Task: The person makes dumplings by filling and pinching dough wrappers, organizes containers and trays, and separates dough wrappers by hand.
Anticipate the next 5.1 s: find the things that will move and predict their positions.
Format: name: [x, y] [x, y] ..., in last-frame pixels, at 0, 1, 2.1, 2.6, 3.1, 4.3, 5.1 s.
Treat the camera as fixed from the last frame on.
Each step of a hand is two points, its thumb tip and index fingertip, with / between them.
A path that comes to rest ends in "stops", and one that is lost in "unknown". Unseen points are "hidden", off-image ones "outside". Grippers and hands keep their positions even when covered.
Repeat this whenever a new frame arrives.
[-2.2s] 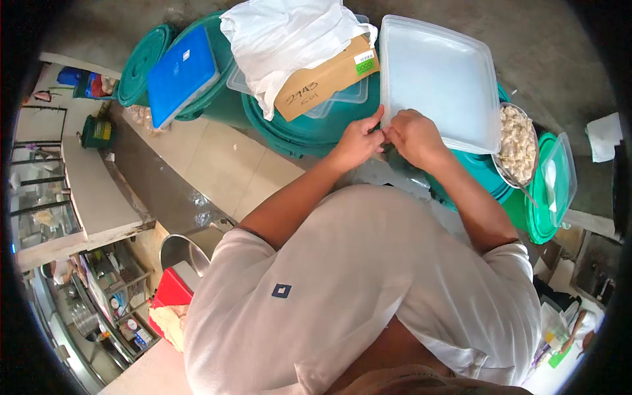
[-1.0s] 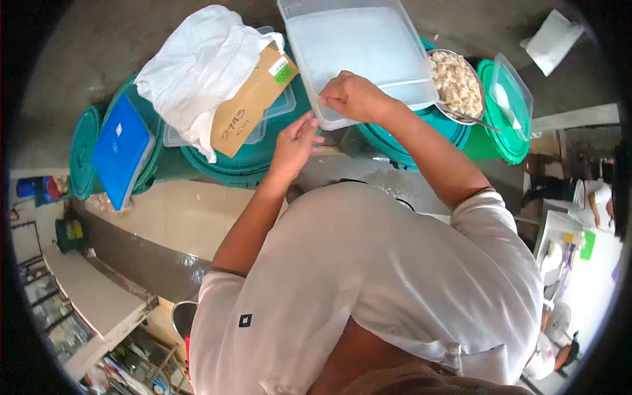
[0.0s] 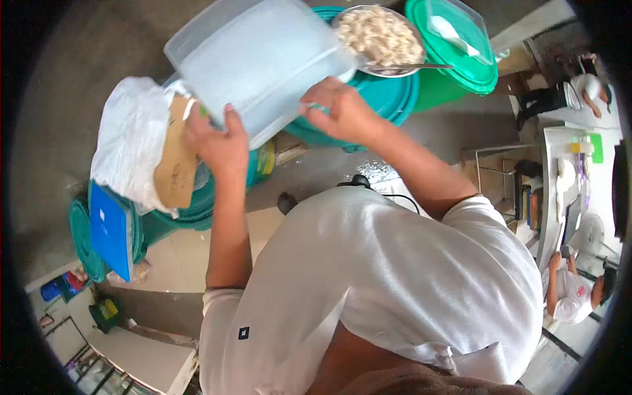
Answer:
translucent plastic container: [269, 74] [309, 43] [335, 37] stops
translucent container lid: [255, 61] [277, 42] [296, 30] stops
stack of white dough wrappers: [449, 34] [449, 34] [490, 22] [485, 41] [485, 45] [507, 66] [499, 68]
left hand: [233, 109]/[200, 104] [369, 50]/[356, 46] [477, 30]/[470, 41] [478, 21]/[477, 30] [486, 31]/[478, 24] [508, 60]/[508, 59] [506, 59]/[504, 60]
right hand: [310, 109]/[310, 99] [466, 53]/[470, 46] [496, 16]/[490, 13] [503, 58]/[501, 51] [497, 43]/[489, 41] [514, 63]/[511, 58] [506, 58]/[502, 59]

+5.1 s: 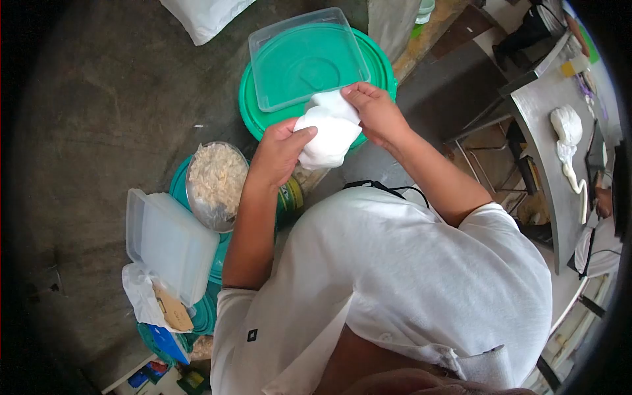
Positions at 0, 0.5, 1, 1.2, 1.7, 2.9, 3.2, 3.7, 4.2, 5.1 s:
stack of white dough wrappers: [324, 137] [281, 99] [276, 97] [278, 96] [267, 101] stops
round white dough wrapper: hidden hidden hidden hidden hidden hidden [327, 99] [337, 60] [326, 90] [326, 90]
round white dough wrapper: [336, 103] [396, 76] [393, 90] [374, 95] [330, 109] [324, 121] [313, 127] [270, 147] [299, 132] [304, 135]
left hand: [313, 130]/[322, 121] [269, 88]/[276, 82] [266, 87]/[258, 83] [273, 87]/[257, 79] [297, 106]/[317, 98] [314, 116]/[320, 104] [301, 123]/[307, 111] [252, 144]/[256, 133] [286, 132]/[291, 116] [298, 130]/[302, 120]
right hand: [344, 91]/[340, 99] [405, 53]/[397, 56] [397, 65]/[390, 70] [375, 65]/[367, 70] [343, 61]/[336, 69] [337, 95]/[334, 102] [340, 85]/[335, 90] [335, 52]/[334, 55] [329, 113]/[329, 103] [317, 137]/[319, 127]

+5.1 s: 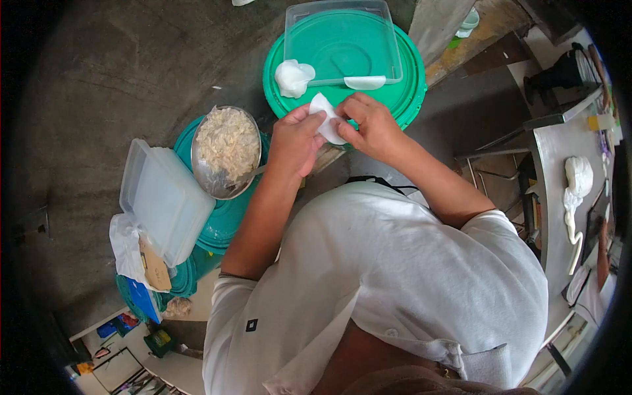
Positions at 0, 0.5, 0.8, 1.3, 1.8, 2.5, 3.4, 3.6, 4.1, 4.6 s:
stack of white dough wrappers: [293, 78] [293, 78] [293, 78] [293, 78] [293, 78] [293, 78] [288, 77] [284, 76] [299, 109] [333, 117]
round white dough wrapper: hidden hidden hidden [352, 95] [403, 61] [397, 63] stops
round white dough wrapper: [327, 118] [334, 125] [331, 124] [326, 120] [308, 126] [346, 111] [367, 46] stops
left hand: [322, 113]/[327, 104] [331, 116]/[335, 108] [327, 117]/[331, 109] [311, 118]/[316, 113] [295, 115]/[298, 109] [324, 116]/[330, 109] [297, 124]/[305, 124] [290, 112]/[303, 117] [293, 102]/[304, 92] [328, 112]/[331, 98]
right hand: [339, 124]/[343, 114] [344, 120]/[348, 116] [341, 119]/[343, 116] [364, 78]/[359, 79] [411, 45]/[409, 49] [350, 105]/[346, 101] [304, 90]/[300, 83] [294, 76]/[293, 72] [329, 124]/[319, 107] [345, 130]/[353, 115]

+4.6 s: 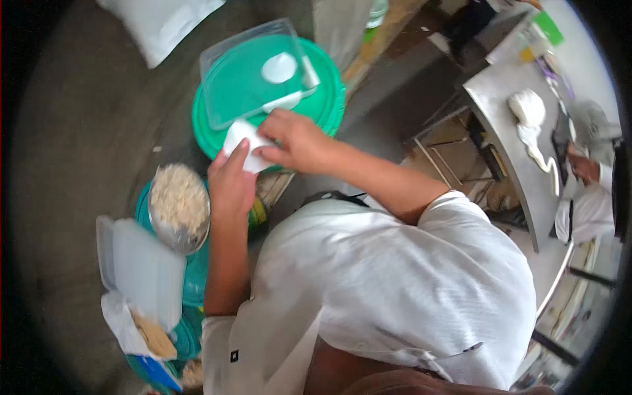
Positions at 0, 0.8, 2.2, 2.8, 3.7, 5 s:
stack of white dough wrappers: [247, 146] [246, 192] [242, 161] [236, 160] [209, 191] [211, 197]
left hand: [245, 143]/[246, 130] [239, 188]/[246, 178] [233, 157]/[236, 150] [228, 161]/[232, 154] [195, 194]/[199, 186] [202, 211]/[201, 208]
right hand: [264, 154]/[267, 138] [251, 196]/[258, 190] [251, 157]/[257, 155] [240, 159]/[246, 163] [206, 178]/[206, 181] [209, 192]/[206, 191]

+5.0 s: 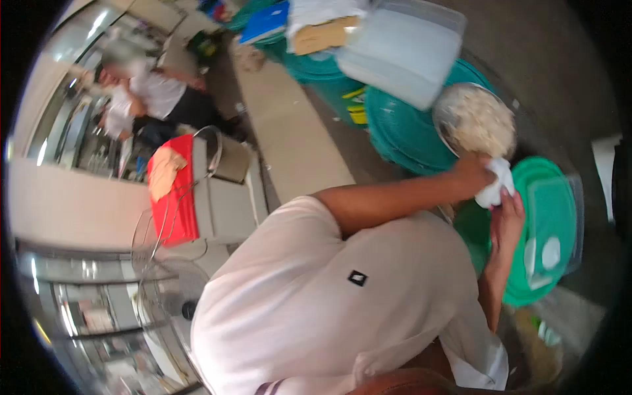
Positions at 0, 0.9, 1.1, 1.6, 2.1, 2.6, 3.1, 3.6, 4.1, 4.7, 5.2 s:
stack of white dough wrappers: [496, 184] [505, 230] [499, 251] [439, 240] [413, 181] [319, 100] [300, 52] [303, 25] [280, 17] [267, 18] [248, 22]
round white dough wrapper: hidden hidden hidden hidden [437, 195] [336, 103] [319, 51] [320, 29] [294, 20] [291, 19] [258, 23]
left hand: [493, 177]/[492, 173] [508, 228]/[513, 225] [503, 246]/[508, 243] [439, 231]/[448, 228] [406, 167]/[413, 164] [312, 88]/[322, 87] [294, 46]/[300, 46] [298, 19]/[304, 17] [276, 10]/[283, 10] [266, 14]/[270, 13] [246, 18]/[252, 17]
right hand: [505, 190]/[504, 183] [509, 243]/[503, 242] [502, 265]/[497, 264] [454, 256]/[455, 248] [447, 193]/[444, 187] [339, 97]/[340, 95] [324, 47]/[324, 45] [328, 24]/[329, 23] [298, 15]/[301, 13] [297, 13]/[298, 12] [261, 17]/[264, 16]

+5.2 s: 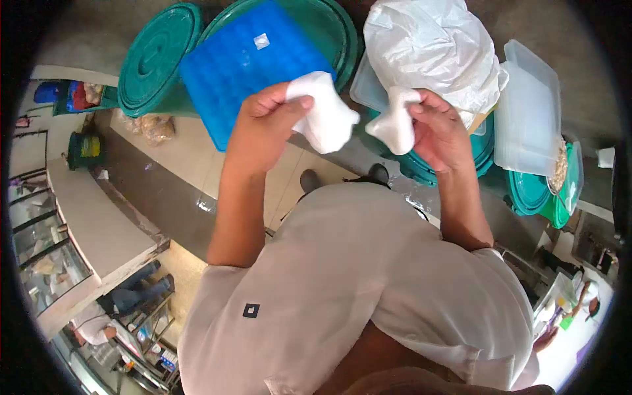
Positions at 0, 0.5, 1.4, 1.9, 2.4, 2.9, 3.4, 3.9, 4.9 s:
stack of white dough wrappers: [324, 113] [273, 112] [183, 103] [157, 119] [191, 101] [226, 78] [240, 65] [249, 56] [256, 58]
round white dough wrapper: [394, 121] [335, 114] [218, 96] [200, 110] [251, 87] [287, 84] [290, 83] [280, 81] [280, 81]
left hand: [308, 99]/[316, 87] [250, 100]/[262, 83] [174, 98]/[184, 90] [146, 116]/[155, 105] [179, 95]/[189, 87] [216, 70]/[227, 64] [233, 61]/[241, 54] [247, 61]/[256, 54] [247, 56]/[253, 55]
right hand: [416, 107]/[405, 94] [349, 98]/[337, 92] [221, 81]/[218, 80] [194, 101]/[196, 98] [247, 75]/[247, 77] [290, 67]/[289, 67] [297, 67]/[294, 61] [263, 68]/[264, 54] [267, 46]/[265, 50]

